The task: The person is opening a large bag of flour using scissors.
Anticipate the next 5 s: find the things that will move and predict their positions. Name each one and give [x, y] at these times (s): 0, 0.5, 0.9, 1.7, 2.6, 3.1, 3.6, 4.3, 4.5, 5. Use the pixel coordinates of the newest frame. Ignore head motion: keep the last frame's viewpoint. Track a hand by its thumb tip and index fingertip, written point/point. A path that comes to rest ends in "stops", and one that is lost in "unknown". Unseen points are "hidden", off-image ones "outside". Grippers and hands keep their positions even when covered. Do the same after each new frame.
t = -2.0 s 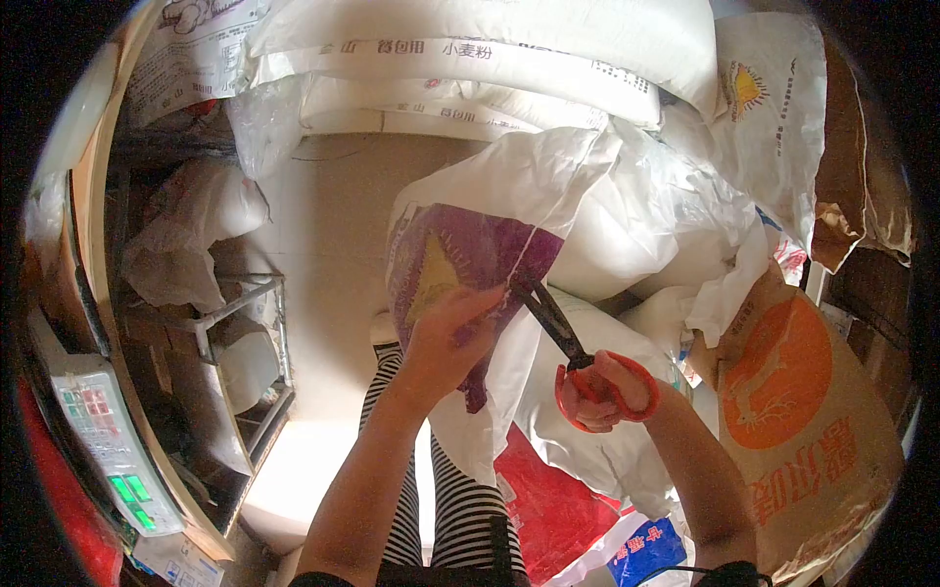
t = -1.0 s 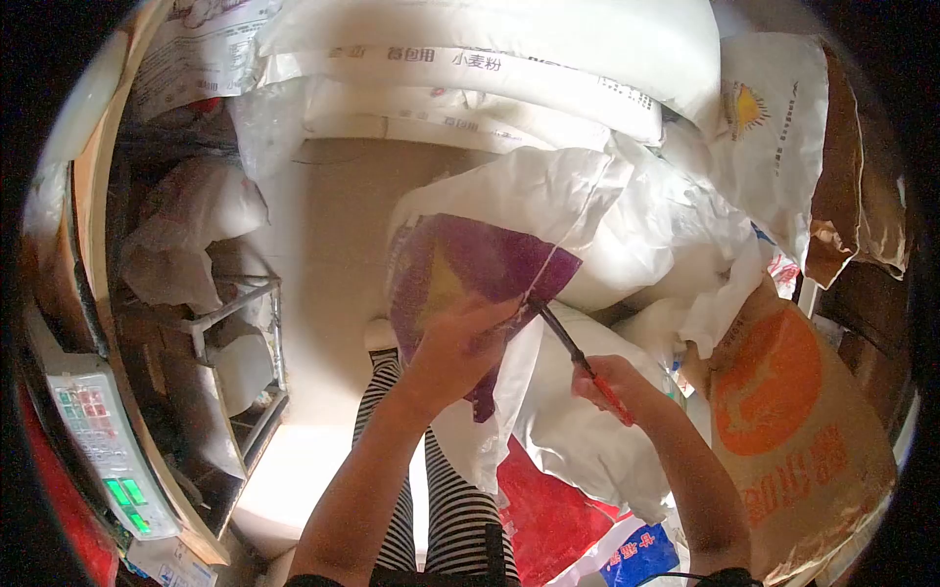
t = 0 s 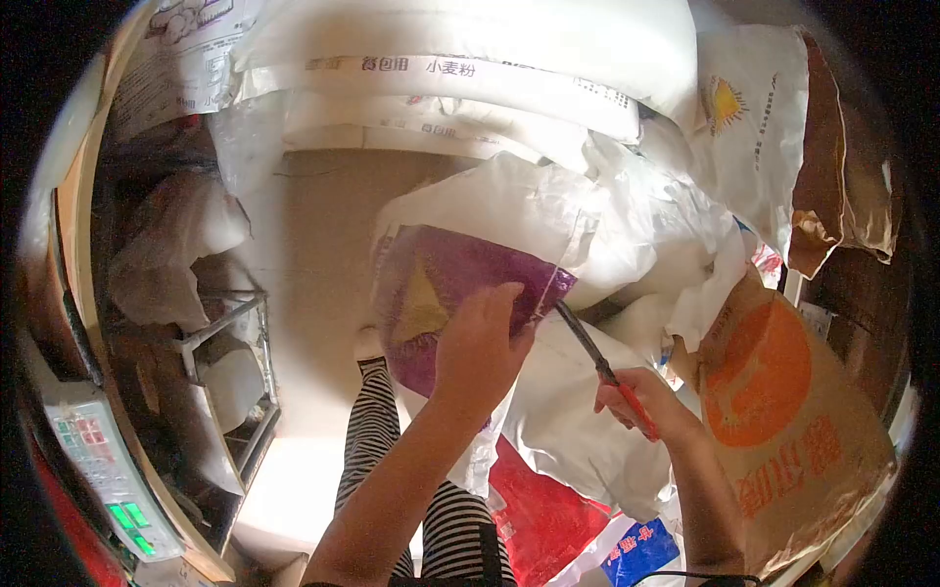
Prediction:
red-handled scissors: [605, 370] [595, 371] [575, 371] [590, 368] [589, 358] [595, 362] [600, 360] [634, 324] [619, 293] [621, 276]
white flour bag with purple sun logo: [467, 291] [473, 293] [472, 294] [472, 291] [468, 291] [469, 290] [469, 288] [476, 284] [493, 282] [515, 287]
left hand: [522, 325]/[516, 295] [517, 324]/[518, 308] [510, 319]/[512, 308] [509, 321]/[516, 299] [506, 321]/[514, 301] [507, 324]/[520, 300] [506, 320]/[524, 286] [519, 315]/[525, 289] [545, 291]/[545, 275] [526, 255]/[516, 239]
right hand: [597, 391]/[602, 410] [588, 387]/[597, 411] [561, 382]/[571, 412] [580, 386]/[592, 412] [579, 375]/[592, 401] [584, 380]/[592, 406] [592, 377]/[599, 405] [621, 336]/[607, 366] [590, 303]/[581, 320] [564, 305]/[593, 306]

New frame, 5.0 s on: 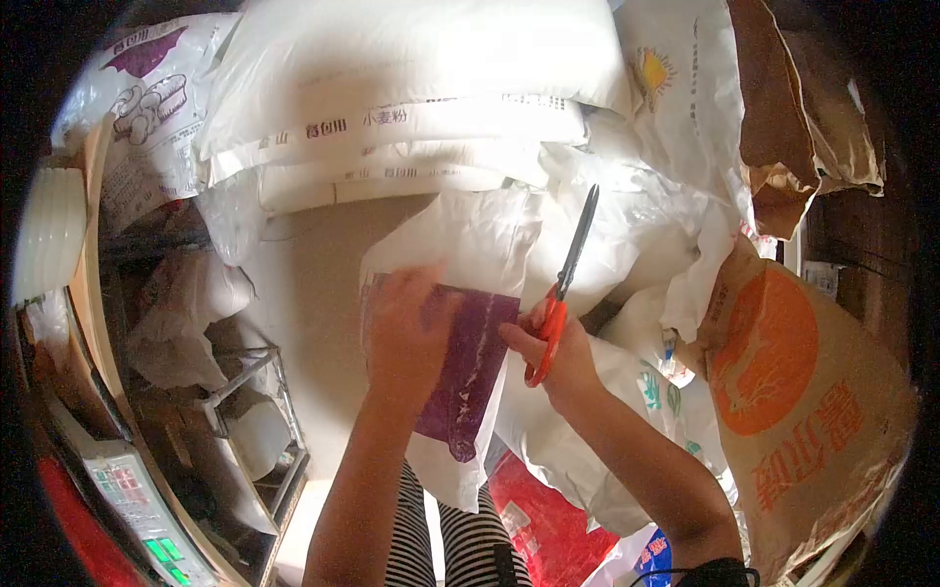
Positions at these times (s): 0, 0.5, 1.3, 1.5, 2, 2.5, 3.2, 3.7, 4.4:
red-handled scissors: [560, 291] [548, 290] [546, 293] [544, 289] [544, 292] [582, 268] [564, 314] [534, 375] [540, 371]
white flour bag with purple sun logo: [448, 323] [445, 322] [445, 318] [443, 318] [442, 316] [435, 318] [416, 320] stops
left hand: [449, 292]/[439, 279] [474, 295]/[467, 288] [472, 287]/[470, 277] [460, 268]/[458, 264] [489, 319]/[473, 303] [532, 342]/[515, 319] [475, 316]/[476, 312] [469, 324]/[468, 317] [463, 318]/[468, 311]
right hand: [504, 330]/[536, 325] [496, 334]/[516, 328] [496, 338]/[516, 327] [493, 336]/[513, 324] [497, 339]/[516, 323] [539, 297]/[559, 305] [569, 321]/[564, 372] [559, 348]/[575, 428] [562, 344]/[569, 424]

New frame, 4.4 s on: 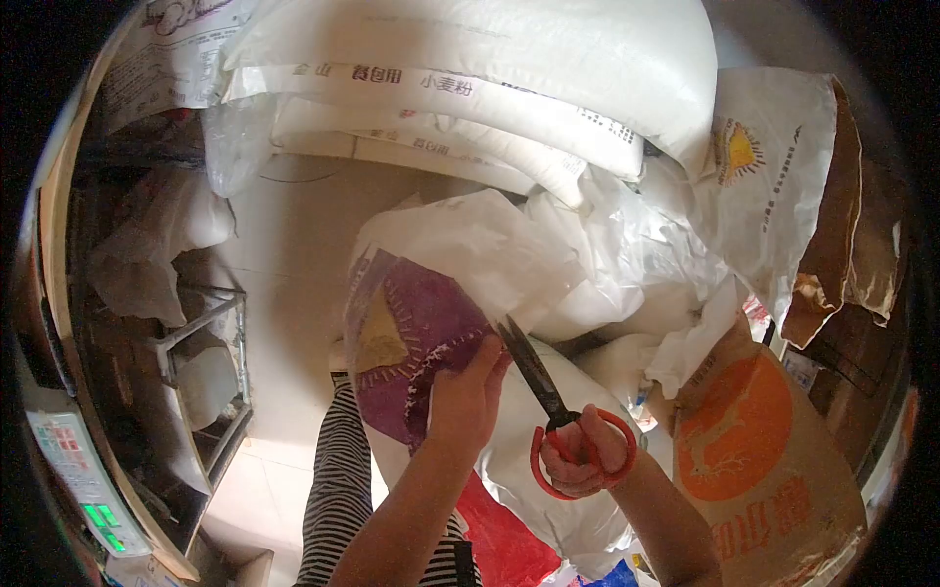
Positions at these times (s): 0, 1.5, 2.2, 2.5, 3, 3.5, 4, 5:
red-handled scissors: [560, 417] [570, 414] [551, 394] [577, 405] [581, 413] [569, 416] [569, 410] [584, 383]
white flour bag with purple sun logo: [436, 320] [456, 326] [446, 327] [446, 325] [444, 330] [442, 328] [447, 328] [476, 305]
left hand: [489, 340]/[495, 333] [522, 335]/[518, 324] [519, 343]/[518, 345] [507, 335]/[513, 353] [499, 345]/[495, 347] [495, 348]/[492, 338] [490, 341]/[489, 341] [535, 297]/[523, 295]
right hand: [590, 397]/[576, 475] [598, 406]/[577, 474] [566, 395]/[541, 455] [585, 407]/[557, 459] [598, 408]/[573, 466] [592, 409]/[564, 476] [602, 395]/[573, 473] [584, 391]/[549, 431]

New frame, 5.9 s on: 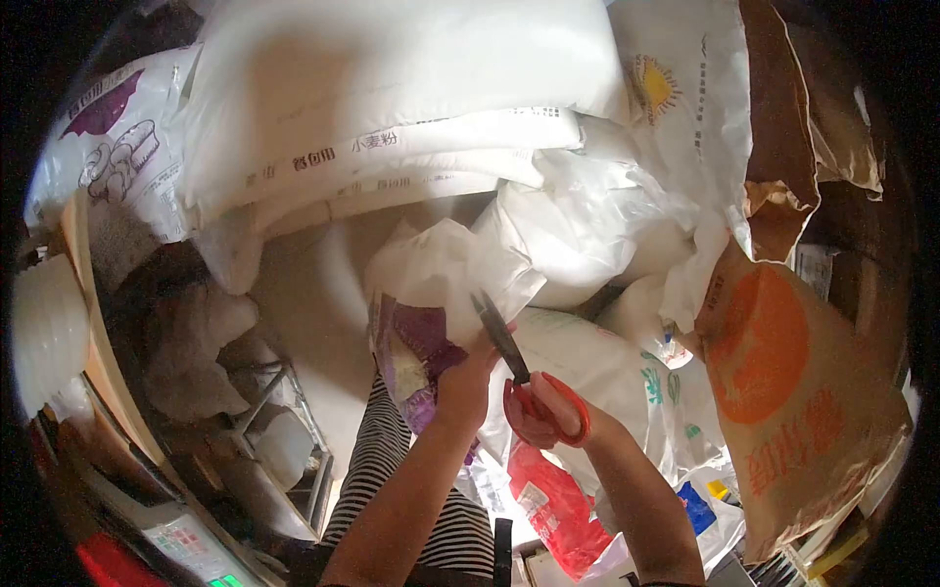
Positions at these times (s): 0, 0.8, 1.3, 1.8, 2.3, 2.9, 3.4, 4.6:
red-handled scissors: [521, 376] [542, 387] [533, 380] [545, 349] [538, 380] [536, 389] stops
left hand: [495, 350]/[498, 321] [486, 339]/[484, 324] [480, 340]/[487, 328] [476, 339]/[488, 325] [481, 347]/[482, 331] [481, 360]/[482, 329] [479, 352]/[480, 331] [473, 357]/[473, 330]
right hand: [541, 369]/[535, 430] [558, 379]/[555, 440] [552, 372]/[548, 438] [560, 347]/[532, 402] [556, 372]/[553, 438] [558, 377]/[545, 448] [555, 369]/[541, 443] [547, 374]/[538, 444]

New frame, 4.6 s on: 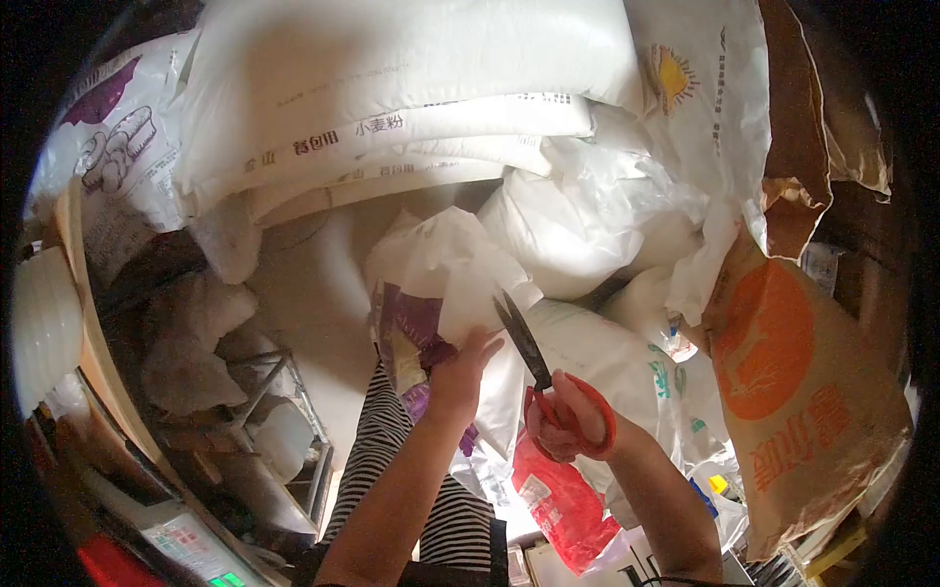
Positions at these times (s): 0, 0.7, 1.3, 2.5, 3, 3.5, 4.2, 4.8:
red-handled scissors: [543, 380] [562, 351] [579, 291] [589, 280] [498, 286] [485, 247] [478, 224] [487, 246]
white flour bag with purple sun logo: [445, 323] [450, 324] [476, 343] [474, 317] [480, 283] [496, 277] [495, 285] [493, 291]
left hand: [481, 348]/[481, 320] [529, 375]/[533, 370] [503, 290]/[497, 283] [530, 191]/[527, 195] [492, 139]/[491, 136] [486, 138]/[483, 133] [479, 139]/[478, 135] [418, 90]/[421, 78]
right hand: [561, 367]/[550, 440] [562, 349]/[543, 396] [522, 290]/[540, 311] [547, 298]/[549, 301] [523, 278]/[495, 370] [504, 233]/[449, 286] [483, 212]/[431, 267] [472, 248]/[444, 286]

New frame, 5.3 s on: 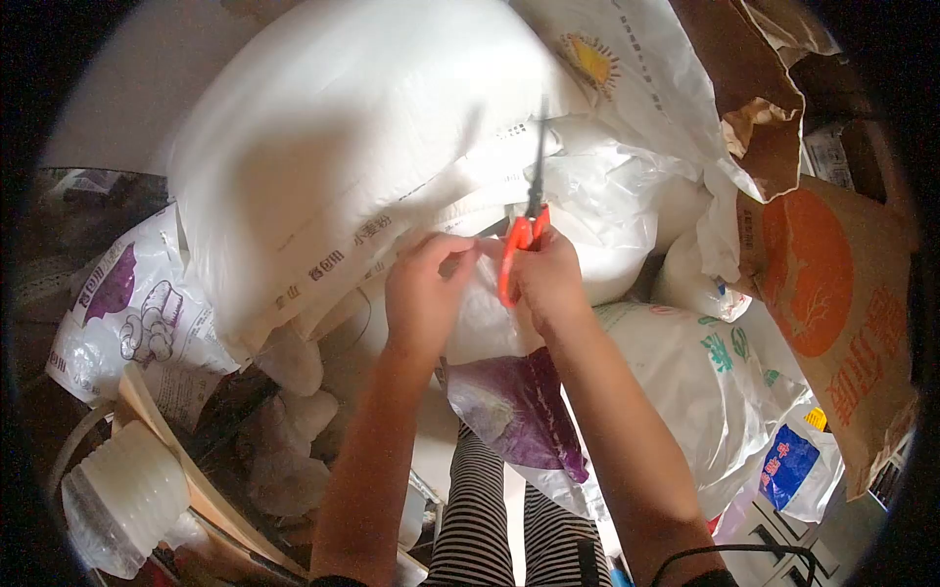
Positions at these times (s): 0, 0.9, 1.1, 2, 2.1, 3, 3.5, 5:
red-handled scissors: [533, 210] [554, 240] [551, 243] [561, 244] [572, 244] [571, 250] [596, 256] [590, 319]
left hand: [468, 252]/[465, 242] [468, 269]/[467, 265] [457, 278]/[461, 278] [481, 282]/[477, 276] [470, 276]/[466, 271] [491, 292]/[487, 279] [435, 282]/[432, 279] [490, 295]/[490, 286]
right hand: [489, 246]/[507, 244] [504, 260]/[518, 257] [509, 259]/[515, 256] [513, 266]/[518, 261] [519, 264]/[524, 261] [521, 267]/[525, 262] [544, 272]/[544, 263] [595, 314]/[613, 363]

